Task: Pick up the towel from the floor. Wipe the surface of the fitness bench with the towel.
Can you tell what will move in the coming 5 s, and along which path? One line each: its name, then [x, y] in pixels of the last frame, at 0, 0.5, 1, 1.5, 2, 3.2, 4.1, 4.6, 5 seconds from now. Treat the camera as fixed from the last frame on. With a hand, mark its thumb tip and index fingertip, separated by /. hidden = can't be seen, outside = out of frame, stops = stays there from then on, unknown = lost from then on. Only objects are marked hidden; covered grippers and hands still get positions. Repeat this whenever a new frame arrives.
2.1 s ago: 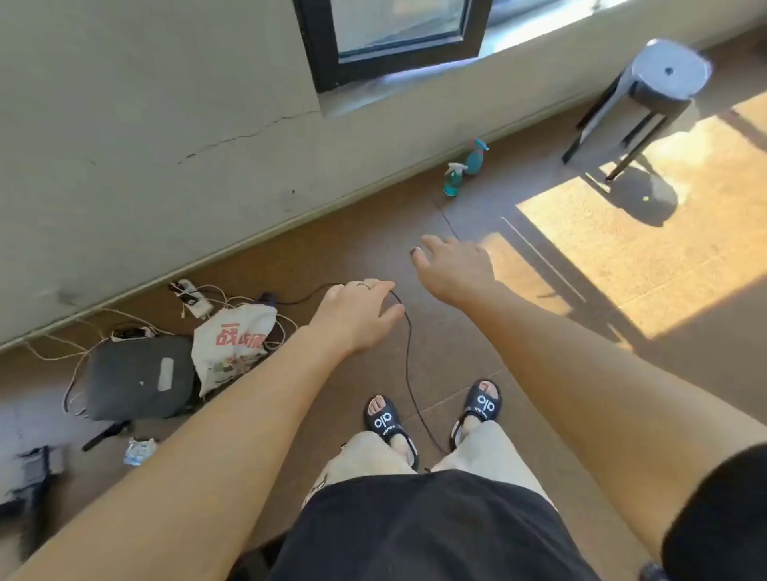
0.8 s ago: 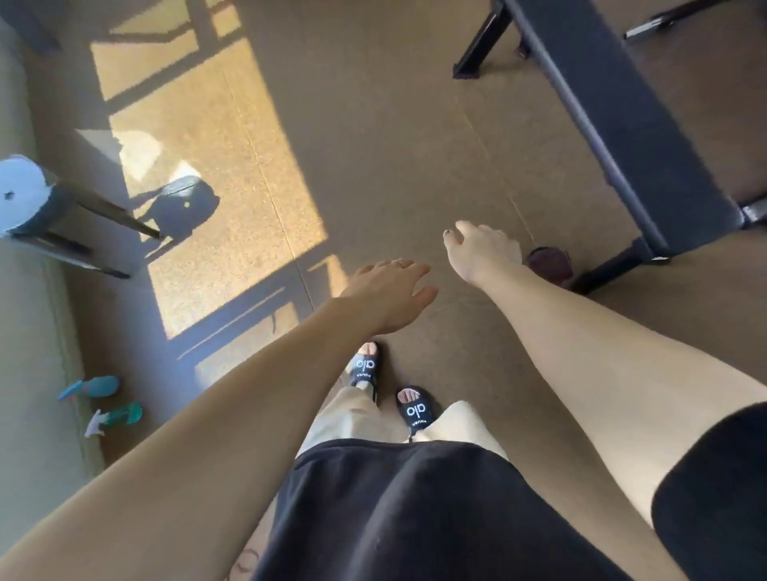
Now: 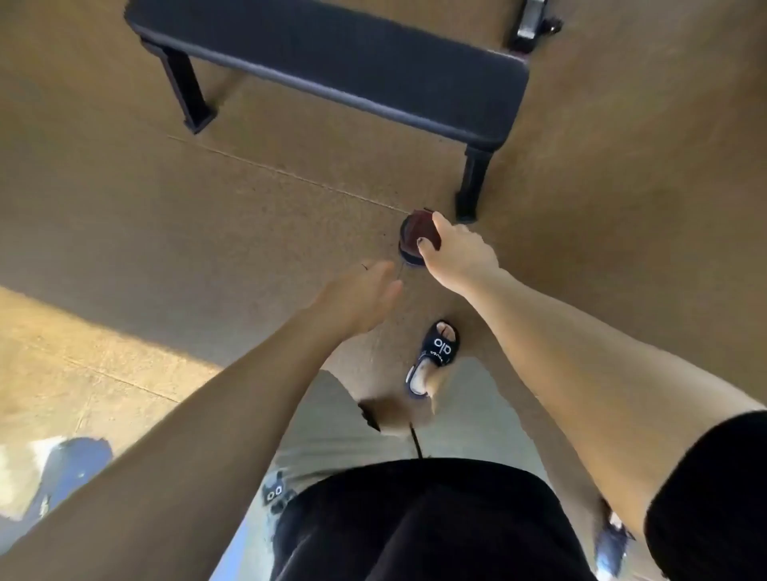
brown towel: [421, 234] [421, 234] [423, 233] [426, 197] [504, 92] [477, 91] [477, 106] [500, 89] [498, 100]
left hand: [397, 281]/[387, 270] [409, 224]/[405, 216] [416, 207]/[416, 200] [425, 144]/[429, 134] [447, 119]/[440, 102] [440, 91]/[436, 94] stops
right hand: [423, 236]/[438, 210] [412, 228]/[425, 211] [412, 251]/[420, 218] [440, 189]/[437, 187] [487, 101]/[487, 89] [457, 98]/[467, 84] [454, 107]/[469, 99] [478, 88]/[494, 78] [477, 93]/[496, 83]

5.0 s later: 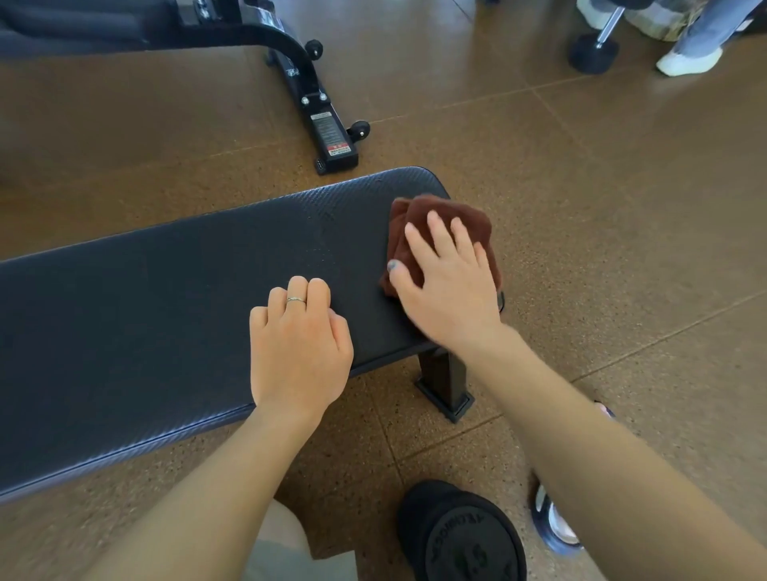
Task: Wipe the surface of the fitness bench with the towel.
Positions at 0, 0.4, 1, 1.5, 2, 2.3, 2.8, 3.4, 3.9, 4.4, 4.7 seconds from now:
brown towel: [441, 246] [443, 266] [408, 202] [324, 217] [433, 265] [438, 268] [424, 300] [335, 320] [423, 299] [344, 309] [338, 296]
left hand: [324, 307]/[317, 309] [324, 311]/[318, 312] [332, 309]/[322, 310] [330, 309]/[322, 312] [330, 311]/[324, 316] [329, 311]/[322, 313] [334, 309]/[326, 310] [178, 361]/[177, 354] [178, 361]/[179, 351] [173, 363]/[180, 351] [172, 362]/[177, 349]
right hand: [399, 259]/[412, 223] [399, 299]/[409, 260] [357, 200]/[391, 166] [293, 222]/[276, 192] [411, 282]/[407, 251] [420, 266]/[415, 237] [390, 323]/[390, 286] [285, 347]/[302, 300] [389, 295]/[400, 265] [320, 312]/[317, 285] [297, 319]/[289, 281]

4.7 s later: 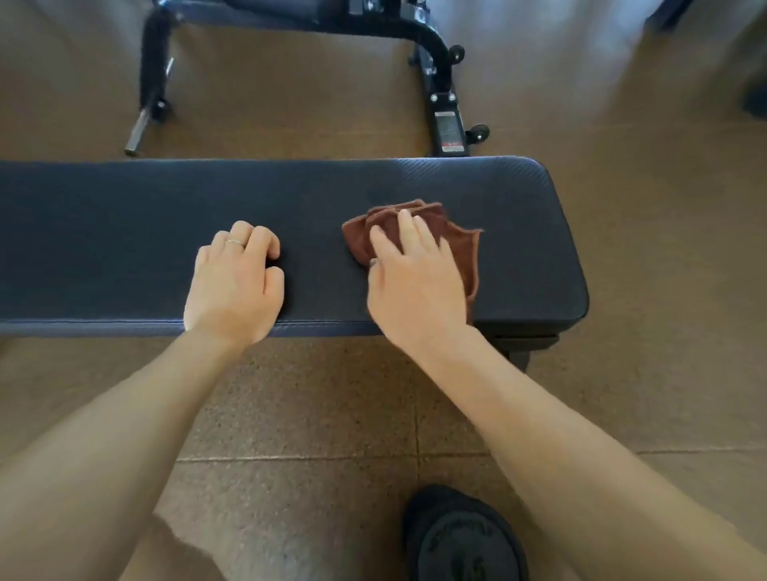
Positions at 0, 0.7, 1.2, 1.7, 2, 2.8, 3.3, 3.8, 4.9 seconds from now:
brown towel: [415, 252] [366, 226] [354, 265] [360, 232] [345, 188] [369, 194] [464, 203] [491, 259] [374, 218]
left hand: [261, 265]/[268, 259] [265, 261]/[269, 259] [272, 258]/[274, 258] [278, 263]/[276, 261] stops
right hand: [372, 260]/[376, 227] [337, 228]/[340, 203] [321, 256]/[339, 230] [330, 221]/[343, 196] [311, 180]/[320, 161] [329, 184]/[339, 166] [427, 202]/[438, 190] [471, 252]/[480, 233] [343, 207]/[354, 186]

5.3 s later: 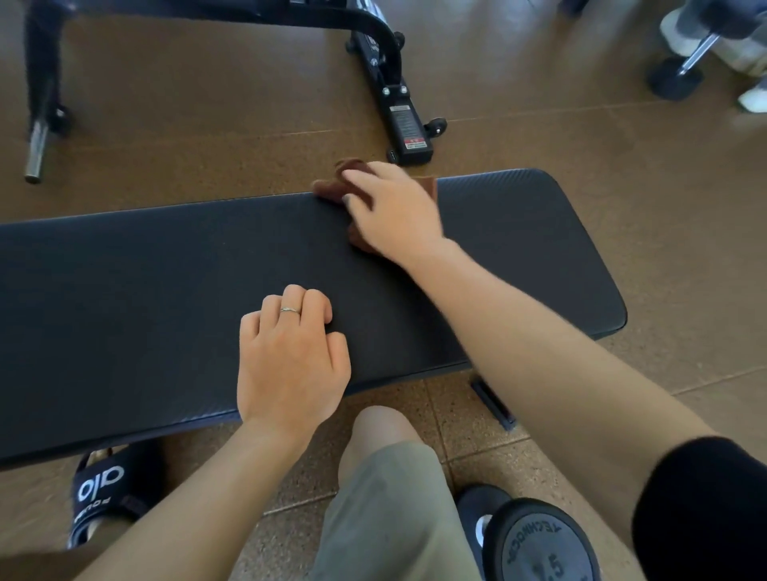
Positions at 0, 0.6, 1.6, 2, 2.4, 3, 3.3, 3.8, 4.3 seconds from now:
brown towel: [378, 201] [397, 263] [417, 315] [242, 316] [167, 234] [290, 217] [225, 245] [226, 330] [300, 283]
left hand: [317, 332]/[314, 328] [282, 331]/[291, 333] [116, 350]/[130, 331] [113, 351]/[125, 330] [113, 352]/[124, 331] [112, 356]/[126, 333] [104, 359]/[120, 334] stops
right hand: [351, 196]/[350, 176] [361, 274]/[365, 245] [394, 330]/[390, 298] [192, 338]/[188, 303] [116, 245]/[111, 223] [253, 227]/[259, 217] [216, 254]/[209, 232] [194, 376]/[181, 336] [264, 306]/[266, 268]

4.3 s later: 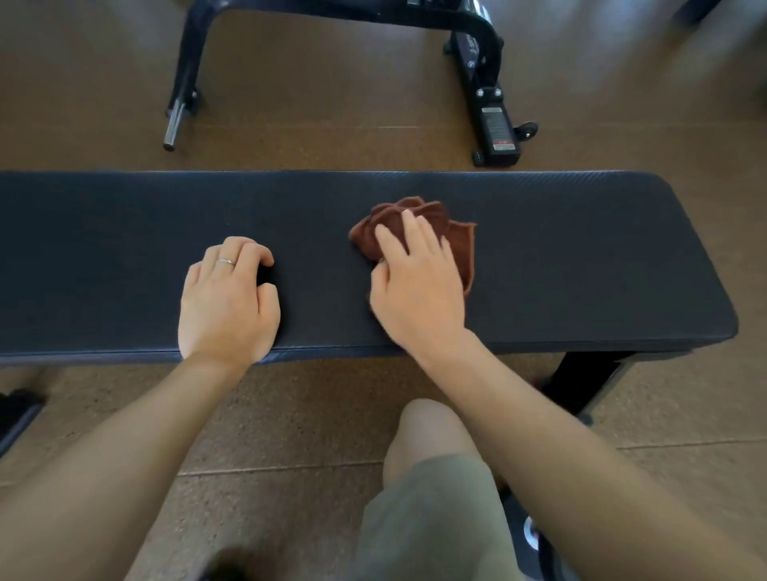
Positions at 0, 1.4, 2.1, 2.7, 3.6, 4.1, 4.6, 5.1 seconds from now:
brown towel: [416, 246] [223, 295] [209, 258] [362, 175] [340, 185] [327, 202] [296, 271] [171, 298]
left hand: [256, 284]/[263, 269] [127, 285]/[137, 274] [120, 284]/[135, 272] [120, 288]/[133, 273] [125, 287]/[135, 273] [118, 287]/[131, 274] [88, 272]/[101, 258] [74, 275]/[83, 261]
right hand: [384, 261]/[386, 230] [180, 312]/[203, 278] [167, 258]/[178, 236] [352, 160]/[364, 156] [308, 180]/[320, 175] [313, 200]/[322, 174] [285, 276]/[294, 244] [132, 319]/[141, 283]

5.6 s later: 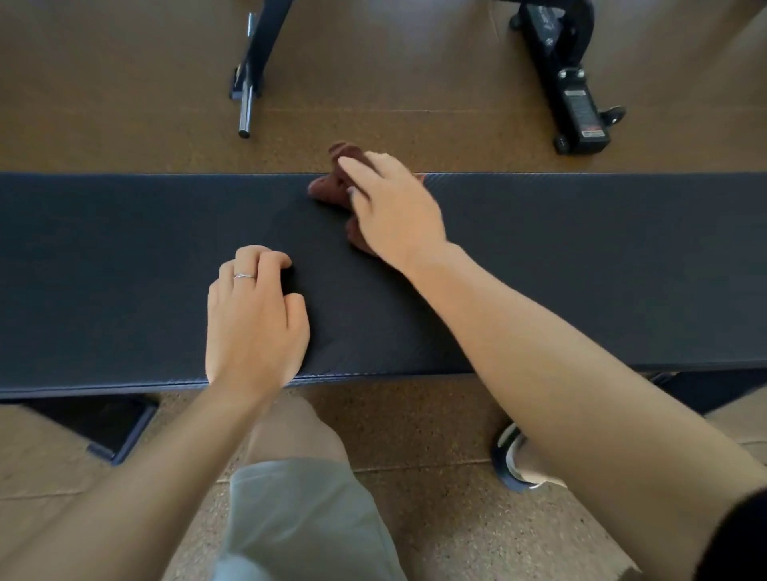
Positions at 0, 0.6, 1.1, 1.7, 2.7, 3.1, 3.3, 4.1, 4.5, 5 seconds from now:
brown towel: [361, 194] [352, 209] [481, 227] [515, 288] [409, 275] [362, 187] [421, 179] [377, 230] [366, 181] [318, 258]
left hand: [279, 296]/[281, 271] [286, 297]/[286, 275] [287, 296]/[287, 277] [287, 297]/[286, 277] [285, 297]/[286, 276] [287, 296]/[288, 276] [281, 299]/[286, 276] [283, 301]/[285, 279] [283, 290]/[291, 275] [160, 298]/[163, 298]
right hand: [357, 188]/[348, 160] [326, 216]/[316, 182] [456, 246]/[455, 216] [496, 298]/[497, 262] [396, 294]/[386, 260] [344, 183]/[335, 163] [422, 181]/[405, 165] [369, 256]/[353, 217] [353, 175]/[347, 155] [298, 262]/[300, 230]

